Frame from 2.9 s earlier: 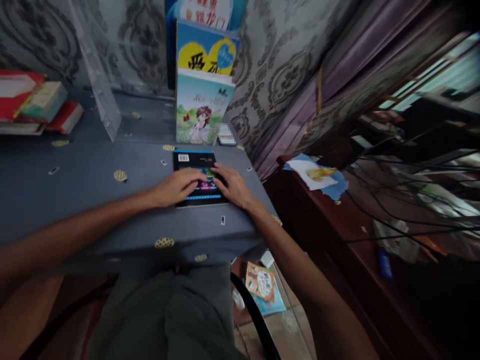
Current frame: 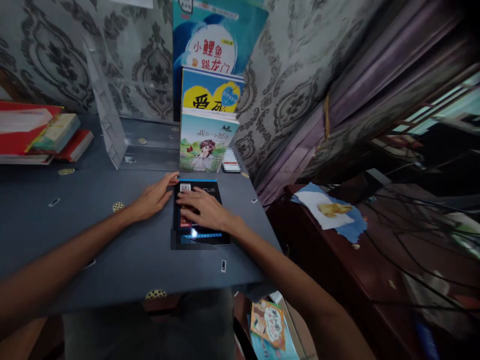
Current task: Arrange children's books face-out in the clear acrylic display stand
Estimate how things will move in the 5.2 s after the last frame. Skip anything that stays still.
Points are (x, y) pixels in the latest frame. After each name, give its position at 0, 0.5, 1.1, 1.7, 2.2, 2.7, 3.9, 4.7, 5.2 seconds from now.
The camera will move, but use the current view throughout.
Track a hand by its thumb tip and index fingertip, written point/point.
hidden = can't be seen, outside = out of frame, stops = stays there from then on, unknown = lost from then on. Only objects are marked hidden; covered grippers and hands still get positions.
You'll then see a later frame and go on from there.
left hand: (171, 192)/(179, 174) (172, 192)/(180, 178) (177, 201)/(183, 193) (176, 200)/(181, 190) (174, 191)/(178, 176) (178, 198)/(179, 189) (175, 204)/(186, 205) (178, 218)/(191, 214) (180, 220)/(188, 209)
right hand: (181, 211)/(175, 203) (220, 257)/(208, 259) (213, 191)/(205, 182) (215, 248)/(214, 214) (214, 241)/(213, 214) (211, 238)/(213, 214) (223, 198)/(219, 197) (221, 200)/(210, 198) (169, 198)/(164, 184)

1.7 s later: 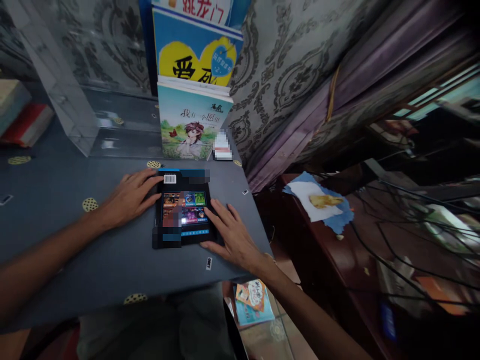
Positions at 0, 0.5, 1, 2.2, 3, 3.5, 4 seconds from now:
left hand: (159, 194)/(165, 181) (154, 185)/(160, 166) (159, 193)/(162, 182) (154, 201)/(168, 202) (160, 215)/(175, 209) (163, 216)/(172, 203) (165, 214)/(175, 200)
right hand: (202, 243)/(201, 208) (200, 237)/(200, 209) (197, 235)/(200, 208) (211, 191)/(207, 190) (210, 193)/(197, 191) (148, 193)/(144, 176) (203, 173)/(195, 168)

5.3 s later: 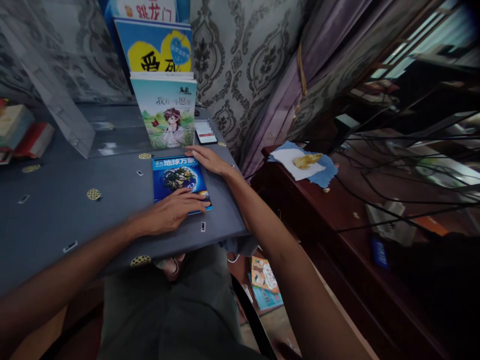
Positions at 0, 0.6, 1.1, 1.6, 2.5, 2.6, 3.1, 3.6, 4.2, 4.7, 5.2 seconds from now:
blue children's book with Earth cover and black back: (180, 182) (180, 182) (180, 182) (180, 182) (180, 182) (180, 182) (178, 184) (178, 176) (169, 150) (166, 136) (160, 94)
left hand: (189, 210)/(208, 215) (157, 172)/(165, 166) (156, 173)/(165, 167) (157, 173)/(165, 167) (157, 171)/(164, 166) (156, 171)/(162, 165) (158, 170)/(153, 157) (159, 162)/(163, 152) (149, 158)/(156, 143) (150, 145)/(149, 144) (139, 112)/(137, 110)
right hand: (190, 152)/(182, 149) (184, 164)/(178, 156) (158, 193)/(147, 192) (164, 236)/(146, 235) (199, 202)/(189, 196) (192, 195)/(186, 186) (182, 182)/(179, 169) (193, 161)/(190, 157) (191, 159)/(187, 159) (185, 141)/(185, 140) (184, 103)/(181, 101)

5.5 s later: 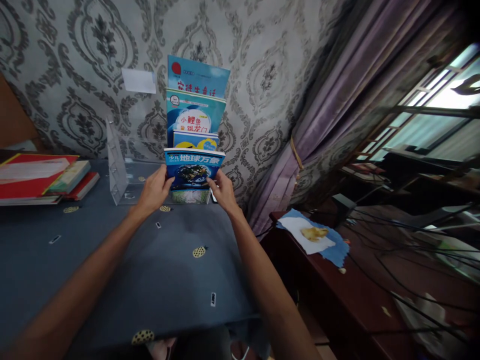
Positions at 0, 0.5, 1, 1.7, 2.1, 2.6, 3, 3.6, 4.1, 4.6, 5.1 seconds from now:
blue children's book with Earth cover and black back: (192, 171) (197, 174) (197, 176) (194, 181) stops
left hand: (173, 178)/(172, 176) (177, 179)/(175, 179) (176, 181)/(176, 178) (173, 187)/(173, 184) (173, 189)/(171, 184) (174, 190)/(171, 187) (171, 191)/(172, 189) (174, 189)/(173, 188) (173, 191)/(174, 189) (176, 188)/(174, 172) (171, 196)/(175, 192)
right hand: (205, 176)/(203, 172) (208, 178)/(207, 175) (208, 182)/(209, 183) (208, 188)/(208, 185) (210, 189)/(208, 186) (209, 190)/(208, 180) (210, 191)/(208, 181) (209, 188)/(210, 178) (210, 190)/(210, 180) (210, 186)/(209, 178) (209, 190)/(210, 180)

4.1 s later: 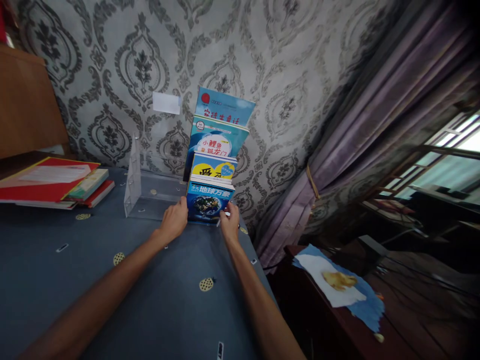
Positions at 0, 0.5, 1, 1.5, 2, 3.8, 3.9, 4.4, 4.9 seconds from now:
left hand: (184, 209)/(185, 206) (187, 207)/(188, 190) (182, 215)/(186, 210) (173, 223)/(182, 209) (145, 200)/(157, 196) (92, 241)/(103, 212) (89, 232)/(96, 206) (77, 209)/(82, 198) (59, 202)/(59, 190)
right hand: (221, 212)/(222, 202) (222, 208)/(222, 200) (221, 213)/(223, 202) (198, 238)/(202, 222) (195, 239)/(191, 228) (199, 239)/(192, 235) (198, 239)/(192, 236) (194, 238)/(188, 237) (194, 237)/(189, 237)

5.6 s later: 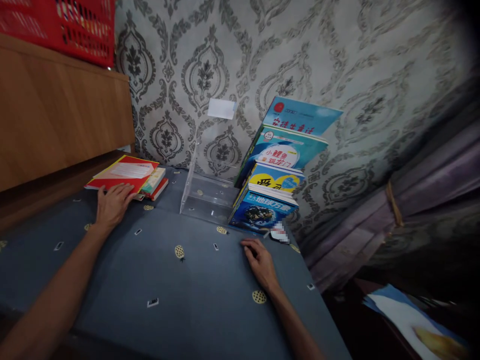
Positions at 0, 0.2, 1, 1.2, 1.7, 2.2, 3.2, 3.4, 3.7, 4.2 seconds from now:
thin red book with pink and white text panel: (125, 173) (125, 173) (130, 180) (130, 179) (128, 190) (131, 201) (171, 251) (174, 253) (174, 258) (176, 259)
left hand: (134, 193)/(136, 187) (132, 190)/(135, 186) (127, 199)/(131, 187) (123, 197)/(131, 188) (127, 209)/(133, 200) (140, 230)/(144, 226) (205, 274)/(211, 269) (213, 277)/(219, 272) (196, 249)/(200, 247) (171, 223)/(177, 217)
right hand: (246, 247)/(239, 245) (245, 247)/(239, 246) (245, 247)/(239, 246) (245, 247)/(238, 246) (245, 247)/(238, 246) (244, 248)/(237, 246) (243, 250)/(234, 246) (242, 251)/(235, 247) (228, 256)/(220, 251) (216, 264)/(212, 254)

